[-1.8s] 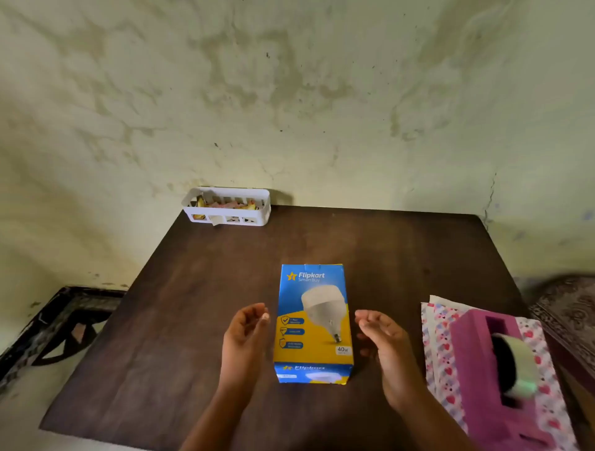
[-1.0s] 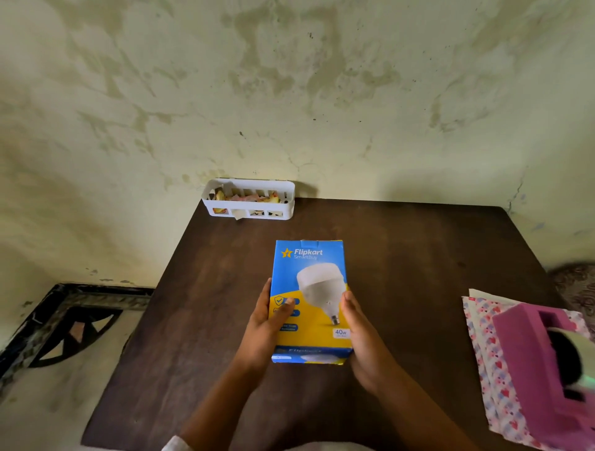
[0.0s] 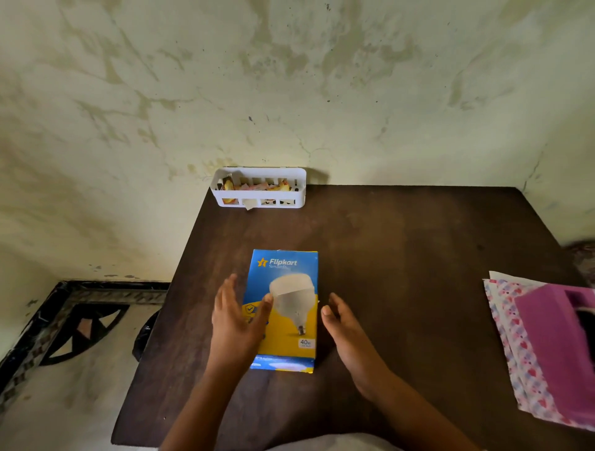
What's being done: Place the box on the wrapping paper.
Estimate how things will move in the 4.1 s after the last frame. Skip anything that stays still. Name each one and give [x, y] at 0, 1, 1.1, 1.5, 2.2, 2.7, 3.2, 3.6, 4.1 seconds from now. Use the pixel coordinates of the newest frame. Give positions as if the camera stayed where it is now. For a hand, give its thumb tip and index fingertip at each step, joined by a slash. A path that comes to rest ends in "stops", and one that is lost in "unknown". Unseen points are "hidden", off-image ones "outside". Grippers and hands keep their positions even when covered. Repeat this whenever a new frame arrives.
heart-patterned wrapping paper: [549, 352] [538, 350] [535, 349] [545, 353] [472, 332] [431, 327] [436, 332] [426, 322] [443, 303]
pink tape dispenser: [562, 350] [562, 350] [562, 350] [566, 349] [565, 334] [555, 326] [569, 335] stops
left hand: [269, 295]/[236, 272] [529, 363]/[517, 355] [525, 360]/[510, 353] [525, 360]/[507, 357] [439, 337]/[427, 332] [398, 345]/[388, 340] [391, 349]/[393, 346] [376, 337]/[381, 335] [363, 312]/[364, 310]
right hand: [321, 307]/[328, 291] outside outside [574, 395]/outside [579, 379]/outside [561, 367]/outside [520, 356]/[533, 309] [422, 370]/[414, 324] [528, 318]/[514, 311]

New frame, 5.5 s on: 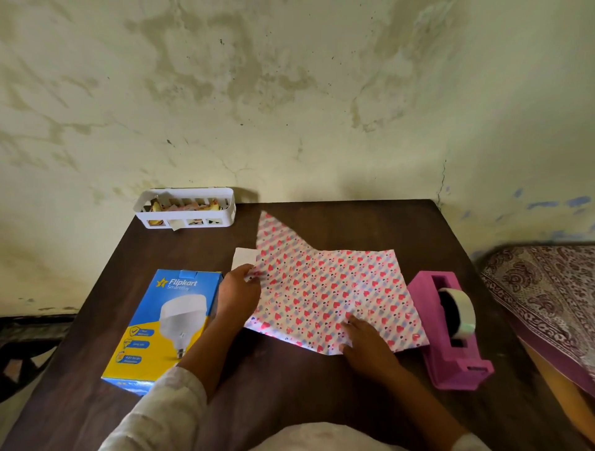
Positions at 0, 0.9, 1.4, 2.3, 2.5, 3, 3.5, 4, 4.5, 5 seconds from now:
blue and yellow light bulb box: [169, 325] [169, 325] [169, 325] [169, 325] [169, 325] [169, 325] [169, 325] [177, 330] [227, 262] [328, 301]
heart-patterned wrapping paper: [333, 296] [322, 295] [326, 336] [319, 321] [317, 321] [321, 318] [309, 331] stops
left hand: [256, 270]/[256, 266] [237, 262]/[242, 229] [287, 324]/[291, 282] [301, 340]/[288, 290] [301, 371]/[285, 311] [300, 355]/[277, 310] [240, 327]/[204, 293] [163, 360]/[91, 378] [187, 278]/[128, 258] [291, 287]/[275, 256]
right hand: [338, 340]/[341, 315] [355, 294]/[353, 302] [352, 315]/[345, 320] [333, 342]/[351, 300] [326, 366]/[343, 316] [329, 360]/[344, 315] [261, 310]/[274, 279] [206, 296]/[207, 283] [300, 237]/[288, 241] [406, 307]/[386, 318]

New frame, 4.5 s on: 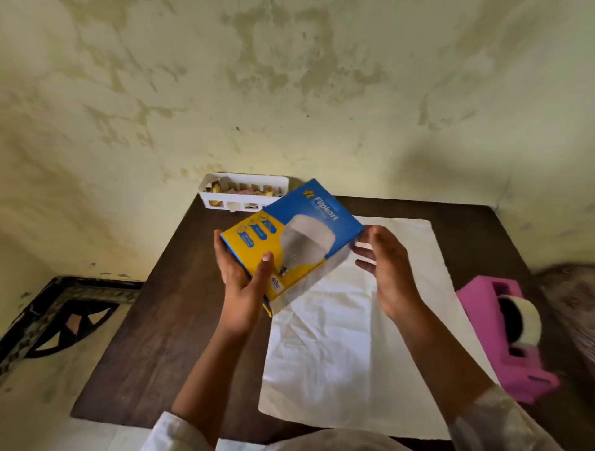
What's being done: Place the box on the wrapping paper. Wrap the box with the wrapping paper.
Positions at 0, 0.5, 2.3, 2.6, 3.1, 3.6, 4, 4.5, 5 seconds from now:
blue and yellow light bulb box: [292, 244] [385, 293] [379, 317] stops
heart-patterned wrapping paper: [367, 321] [367, 321] [371, 319] [373, 315] [394, 295] [403, 314] [403, 311] [394, 318] [398, 317]
left hand: [269, 250]/[215, 228] [353, 273]/[335, 243] [396, 291]/[378, 253] [395, 291]/[377, 253] [398, 281]/[369, 243] [371, 229]/[376, 225] [371, 331]/[385, 315] [371, 349]/[368, 323] [411, 335]/[410, 286]
right hand: [371, 226]/[358, 228] [469, 307]/[447, 316] [416, 244]/[438, 240] [415, 245]/[425, 243] [460, 242]/[453, 222] [495, 261]/[489, 243] [453, 324]/[441, 284] [444, 377]/[427, 334] [440, 323]/[427, 268]

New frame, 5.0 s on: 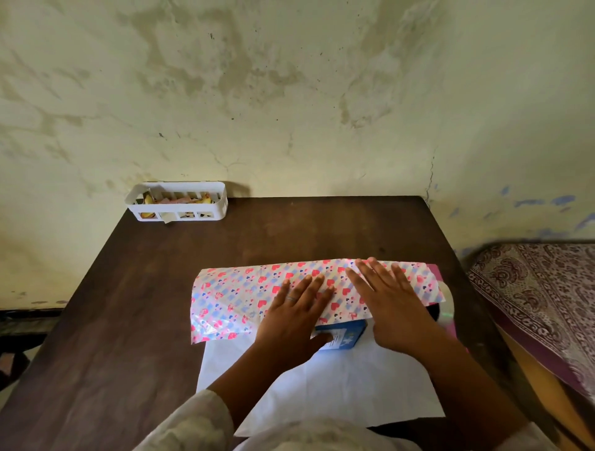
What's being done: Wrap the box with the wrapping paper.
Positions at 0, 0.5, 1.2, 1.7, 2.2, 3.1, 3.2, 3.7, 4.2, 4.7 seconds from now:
blue and yellow light bulb box: [324, 331] [302, 317] [291, 312] [291, 312] [291, 312] [291, 312] [291, 312] [280, 294] [286, 302] [301, 301]
heart-patterned wrapping paper: [314, 314] [282, 305] [284, 303] [279, 305] [278, 305] [277, 302] [276, 301] [273, 290] [272, 293] [275, 297]
left hand: [335, 330]/[333, 281] [305, 314]/[304, 269] [305, 315]/[303, 269] [304, 314]/[304, 269] [303, 312]/[300, 265] [300, 305]/[301, 261] [298, 305]/[300, 260] [292, 298]/[297, 252] [293, 321]/[299, 276] [290, 317]/[289, 279]
right hand: [364, 314]/[347, 262] [365, 287]/[355, 257] [369, 238]/[370, 251] [358, 239]/[363, 228] [304, 302]/[323, 260] [322, 359]/[354, 321] [322, 359]/[354, 320] [318, 359]/[345, 325] [322, 333]/[346, 306] [317, 318]/[321, 277]

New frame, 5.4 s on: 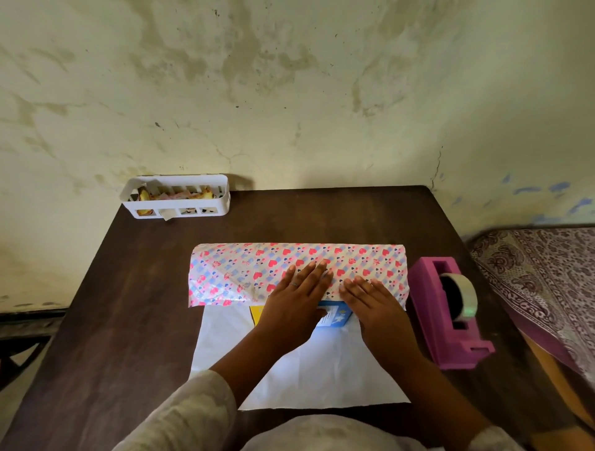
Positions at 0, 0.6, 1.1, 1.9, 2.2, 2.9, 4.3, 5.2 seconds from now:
heart-patterned wrapping paper: [299, 296] [304, 298] [298, 298] [307, 284] [316, 280] [322, 280] stops
pink tape dispenser: [449, 312] [449, 312] [449, 312] [449, 312] [449, 312] [441, 290] [437, 284] [437, 284]
left hand: [330, 304]/[332, 264] [325, 304]/[330, 264] [322, 305]/[334, 266] [327, 291]/[339, 255] [332, 286]/[342, 251] [333, 285]/[343, 251] [327, 291]/[339, 255] [333, 287]/[343, 252]
right hand: [353, 322]/[346, 290] [361, 308]/[360, 283] [373, 325]/[365, 299] [367, 356]/[391, 322] [398, 358]/[413, 305] [441, 324]/[456, 313] [460, 318]/[453, 317] [464, 320]/[467, 327]

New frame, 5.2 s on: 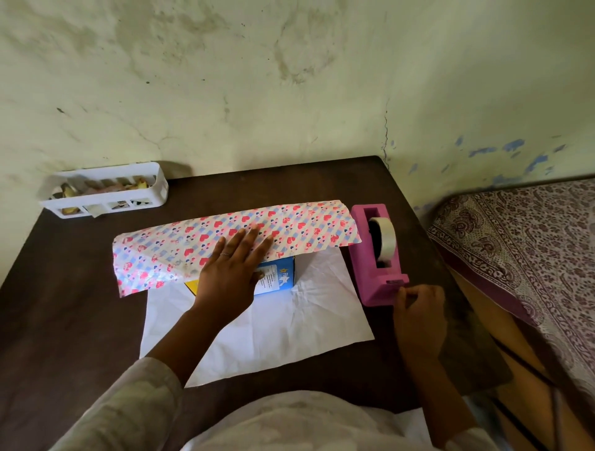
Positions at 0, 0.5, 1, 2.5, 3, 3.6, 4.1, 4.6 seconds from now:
left hand: [263, 270]/[269, 231] [264, 269]/[269, 229] [263, 269]/[269, 229] [265, 268]/[266, 230] [265, 269]/[265, 230] [303, 259]/[296, 221] [388, 282]/[386, 269] [391, 281]/[382, 269]
right hand: [401, 289]/[405, 295] [426, 311]/[428, 320] [296, 263]/[295, 257] [278, 255]/[308, 242] [301, 271]/[324, 253] [401, 270]/[400, 271] [395, 264]/[392, 271] [397, 283]/[394, 290]

